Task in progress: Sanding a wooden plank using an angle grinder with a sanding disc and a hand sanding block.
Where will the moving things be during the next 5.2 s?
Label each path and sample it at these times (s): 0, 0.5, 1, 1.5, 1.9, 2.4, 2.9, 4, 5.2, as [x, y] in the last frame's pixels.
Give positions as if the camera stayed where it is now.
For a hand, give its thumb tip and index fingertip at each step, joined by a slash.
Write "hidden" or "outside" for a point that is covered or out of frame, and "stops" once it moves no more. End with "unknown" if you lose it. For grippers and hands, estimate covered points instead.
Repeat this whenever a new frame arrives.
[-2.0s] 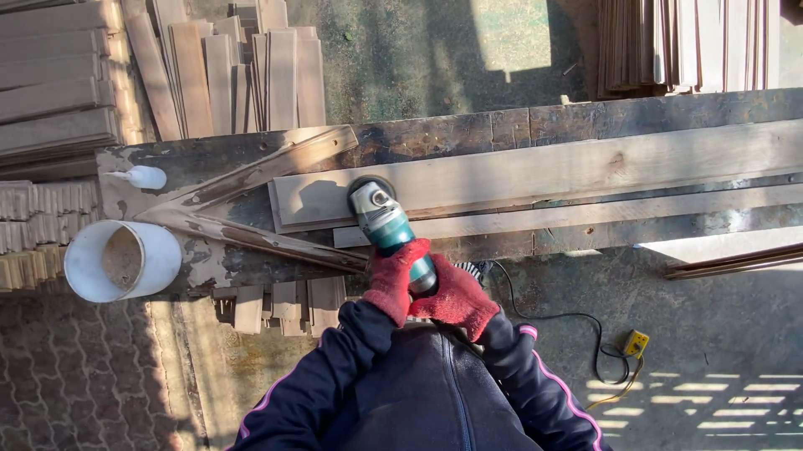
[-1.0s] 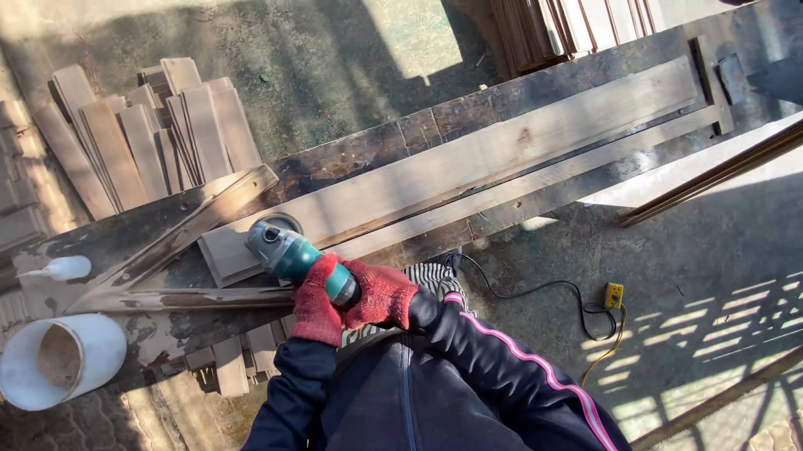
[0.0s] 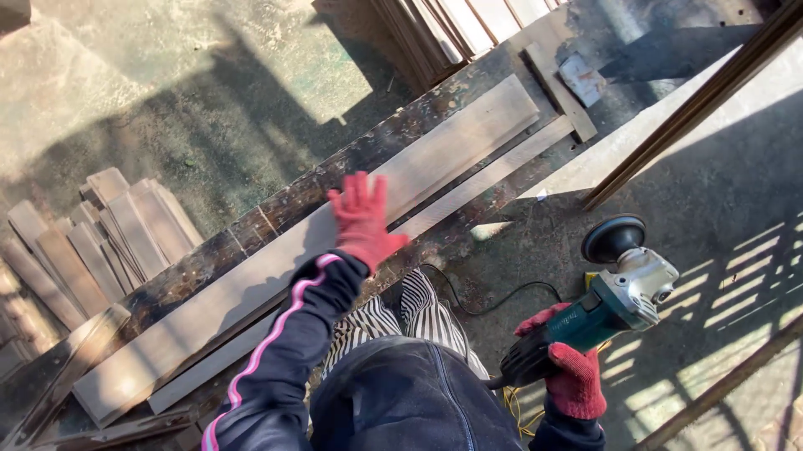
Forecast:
teal angle grinder with sanding disc: [595, 316] [634, 346] [616, 303] [595, 290] [599, 309] [575, 306] [557, 304] [428, 317] [266, 345]
long wide wooden plank: [324, 241] [304, 176] [221, 104] [79, 173] [271, 289] [347, 239] [329, 255] [349, 245] [349, 245]
left hand: [405, 239]/[378, 175] [355, 179]/[318, 155] [268, 88]/[250, 71] [6, 313]/[8, 308] [265, 312]/[264, 304] [300, 298]/[303, 299] [119, 373]/[98, 402] [198, 362]/[227, 326] [263, 366]/[283, 345]
right hand: [555, 354]/[557, 311] [590, 375]/[590, 334] [577, 337]/[573, 297] [560, 331]/[555, 287] [565, 353]/[559, 307] [503, 325]/[484, 287] [540, 349]/[527, 302] [416, 376]/[411, 330] [281, 418]/[301, 394]

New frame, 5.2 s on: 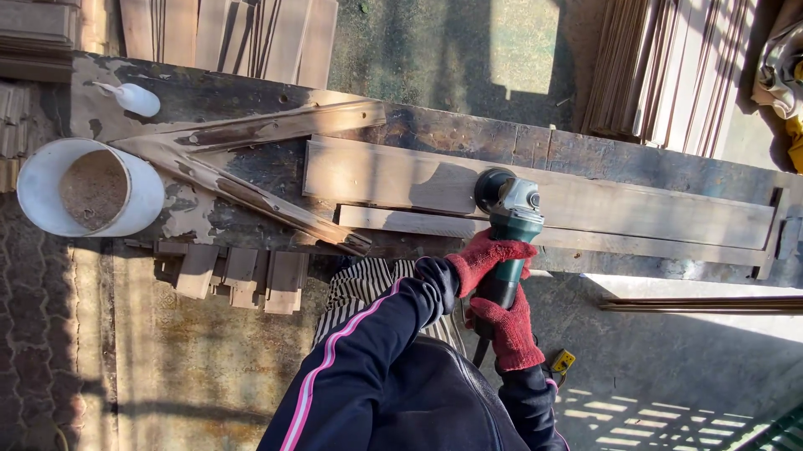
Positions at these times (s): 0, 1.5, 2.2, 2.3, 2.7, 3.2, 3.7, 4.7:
teal angle grinder with sanding disc: [512, 232] [498, 227] [445, 234] [452, 228] [419, 224] [454, 220] [458, 226] [402, 217]
left hand: [530, 252]/[523, 242] [516, 249]/[508, 232] [478, 264]/[476, 247] [492, 251]/[472, 239] [464, 247]/[450, 234] [483, 247]/[469, 238] [482, 255]/[471, 241] [435, 237]/[420, 236]
right hand: [473, 301]/[491, 292] [458, 294]/[478, 287] [429, 309]/[449, 291] [431, 303]/[451, 289] [408, 298]/[432, 280] [427, 295]/[448, 283] [429, 306]/[451, 289] [390, 302]/[411, 286]

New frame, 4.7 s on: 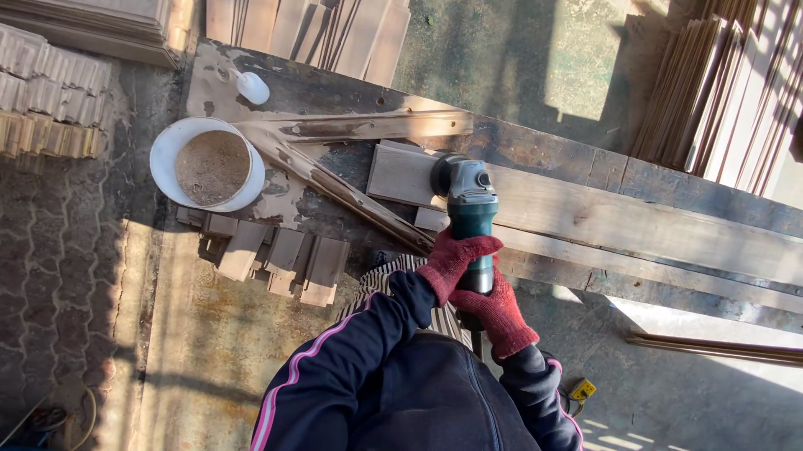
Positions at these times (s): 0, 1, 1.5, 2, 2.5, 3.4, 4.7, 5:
teal angle grinder with sanding disc: [470, 219] [417, 197] [406, 202] [558, 236] [484, 221] [531, 231] [586, 240] [550, 231]
left hand: [508, 242]/[487, 239] [463, 209]/[440, 206] [443, 211]/[429, 206] [582, 263]/[566, 250] [518, 244]/[500, 235] [552, 259]/[535, 244] [608, 263]/[587, 248] [577, 256]/[557, 241]
right hand: [447, 300]/[466, 287] [406, 282]/[429, 263] [399, 285]/[421, 263] [505, 297]/[521, 293] [459, 299]/[477, 286] [482, 304]/[500, 295] [533, 298]/[545, 294] [509, 296]/[521, 290]

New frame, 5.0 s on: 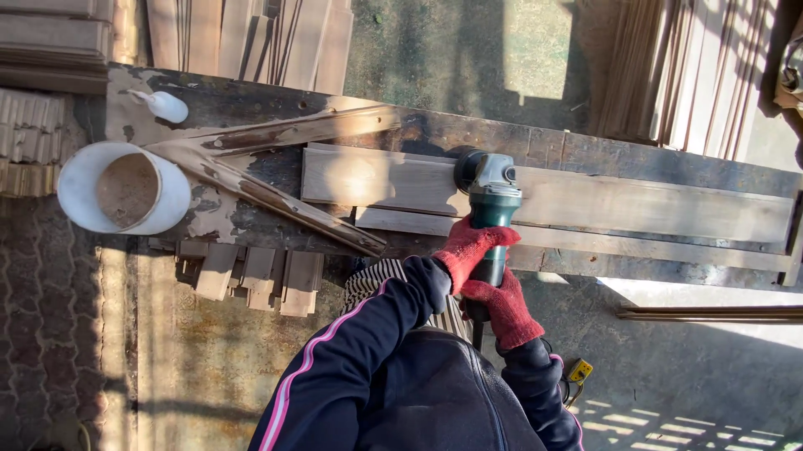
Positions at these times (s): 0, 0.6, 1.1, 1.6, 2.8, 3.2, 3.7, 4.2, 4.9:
teal angle grinder with sanding disc: [491, 215] [343, 215] [502, 217] [548, 226] [489, 221] [565, 234] [435, 227] [371, 216] [576, 239]
left hand: [516, 237]/[500, 225] [383, 224]/[369, 220] [526, 240]/[513, 227] [579, 248]/[557, 235] [520, 234]/[503, 229] [596, 255]/[573, 245] [468, 242]/[453, 234] [403, 227]/[391, 223] [605, 261]/[582, 247]
right hand: [458, 286]/[474, 278] [345, 301]/[367, 275] [470, 287]/[486, 277] [518, 296]/[531, 282] [487, 305]/[494, 276] [534, 303]/[544, 294] [420, 309]/[435, 285] [367, 301]/[387, 277] [527, 299]/[540, 292]

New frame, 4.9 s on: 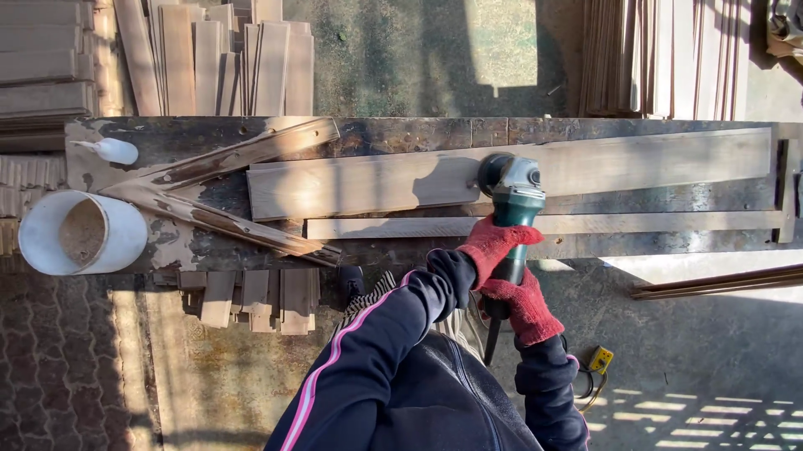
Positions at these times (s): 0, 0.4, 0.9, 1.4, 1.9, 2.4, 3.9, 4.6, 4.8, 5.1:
teal angle grinder with sanding disc: [513, 219] [373, 232] [433, 233] [316, 242] [332, 241] [316, 245] [324, 225] [300, 228] [281, 235] [304, 230]
left hand: [540, 236]/[523, 226] [406, 240]/[398, 236] [457, 252]/[443, 242] [349, 243]/[342, 242] [368, 246]/[357, 242] [353, 247]/[344, 244] [356, 229]/[350, 228] [334, 230]/[328, 229] [313, 234]/[311, 235] [327, 231]/[325, 230]
right hand: [475, 284]/[491, 276] [382, 317]/[392, 285] [416, 321]/[431, 303] [336, 326]/[349, 296] [342, 333]/[355, 306] [328, 336]/[343, 305] [333, 310]/[350, 288] [310, 312]/[327, 291] [293, 321]/[312, 298] [310, 309]/[330, 294]

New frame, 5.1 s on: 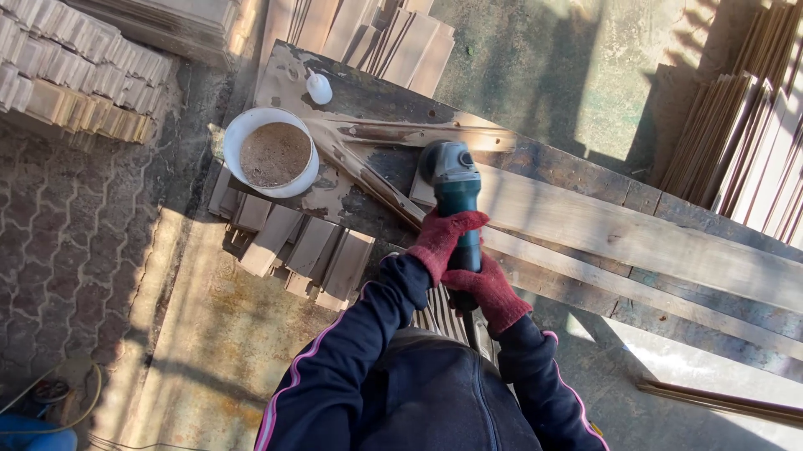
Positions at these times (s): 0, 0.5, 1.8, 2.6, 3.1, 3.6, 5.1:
teal angle grinder with sanding disc: [457, 204] [451, 213] [439, 215] [584, 249] [525, 225] [642, 256] [553, 254]
left hand: [484, 213]/[469, 211] [484, 229]/[466, 226] [468, 223]/[447, 219] [606, 276]/[584, 260] [557, 244]/[534, 236] [673, 283]/[645, 264] [582, 266]/[569, 250]
right hand: [441, 279]/[454, 272] [446, 293]/[458, 279] [434, 302]/[447, 279] [526, 305]/[534, 300] [505, 295]/[515, 275] [593, 311]/[598, 307] [621, 254]/[649, 232]

